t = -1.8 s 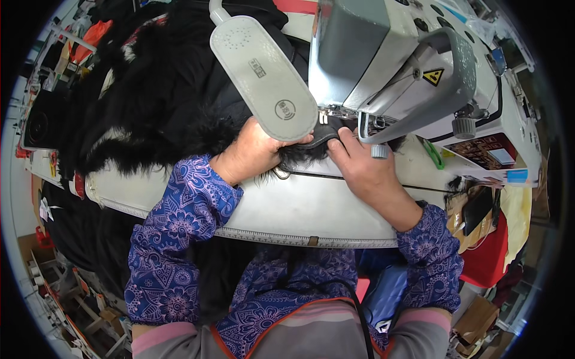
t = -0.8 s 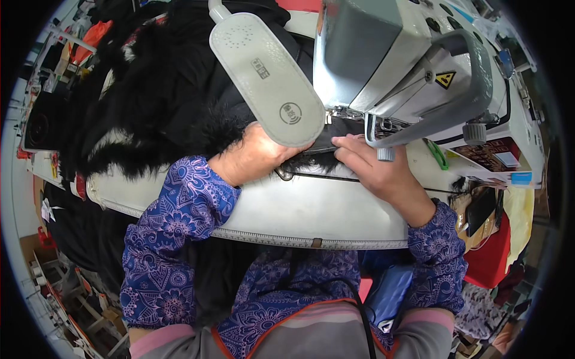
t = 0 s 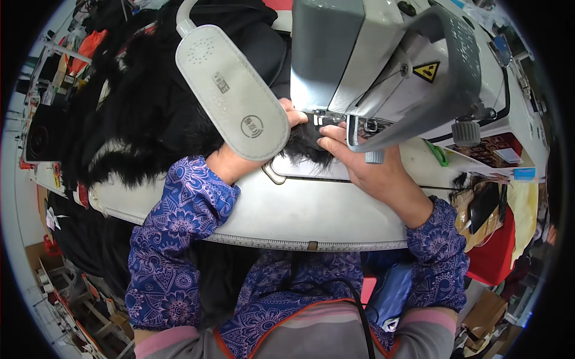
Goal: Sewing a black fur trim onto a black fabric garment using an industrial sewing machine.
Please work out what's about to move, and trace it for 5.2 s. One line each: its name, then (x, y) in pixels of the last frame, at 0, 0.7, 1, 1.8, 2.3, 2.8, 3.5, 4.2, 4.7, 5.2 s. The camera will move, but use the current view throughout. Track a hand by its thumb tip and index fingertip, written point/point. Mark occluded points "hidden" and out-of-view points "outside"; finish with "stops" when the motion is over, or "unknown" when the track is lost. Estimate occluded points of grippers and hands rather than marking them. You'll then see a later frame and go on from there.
black garment with fur trim: (178, 101) (177, 98) (175, 98) (177, 100) (190, 108) (195, 107) (189, 107) (172, 103) stops
left hand: (285, 129)/(301, 120) (270, 148)/(301, 136) (279, 134)/(306, 124) (280, 138)/(295, 128) (286, 153)/(300, 141) (286, 155)/(299, 145) (286, 175)/(288, 157) (297, 180)/(305, 147) (295, 174)/(299, 137) (298, 171)/(303, 132)
right hand: (347, 152)/(325, 141) (348, 147)/(329, 137) (351, 145)/(332, 132) (349, 148)/(338, 139) (340, 164)/(337, 155) (336, 157)/(331, 142) (343, 177)/(334, 155) (335, 182)/(327, 151) (325, 179)/(324, 142) (321, 169)/(327, 144)

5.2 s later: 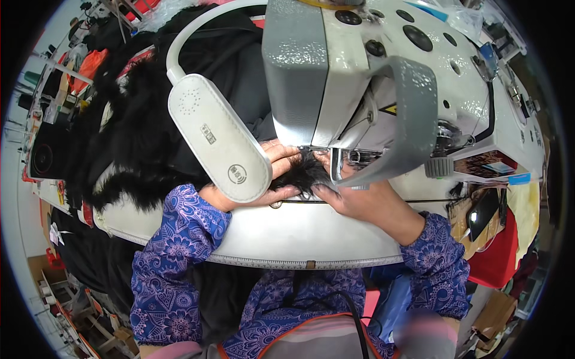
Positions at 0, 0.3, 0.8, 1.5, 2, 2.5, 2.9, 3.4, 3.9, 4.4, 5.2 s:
black garment with fur trim: (167, 129) (172, 130) (171, 119) (182, 121) (187, 120) (249, 90) (252, 91) (249, 90) (249, 94) (252, 98) (258, 103)
left hand: (295, 193)/(298, 155) (297, 191)/(297, 157) (240, 147)/(240, 130) (158, 134)/(148, 111) (275, 152)/(270, 124) (214, 80)/(212, 77) (257, 173)/(266, 159) (255, 150)/(254, 133) (264, 186)/(261, 173) (269, 180)/(269, 167) (290, 188)/(280, 181)
right hand: (317, 190)/(322, 166) (319, 188)/(320, 152) (327, 183)/(328, 155) (319, 186)/(304, 178) (324, 185)/(300, 176) (321, 182)/(304, 173) (325, 179)/(305, 168) (326, 180)/(301, 167) (326, 179)/(303, 163) (327, 179)/(303, 163) (328, 179)/(318, 165)

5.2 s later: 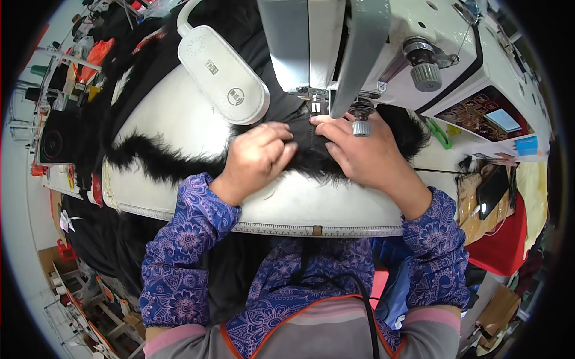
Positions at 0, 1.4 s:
black garment with fur trim: (264, 72) (275, 59)
left hand: (297, 154)/(287, 146) (284, 156)/(298, 146)

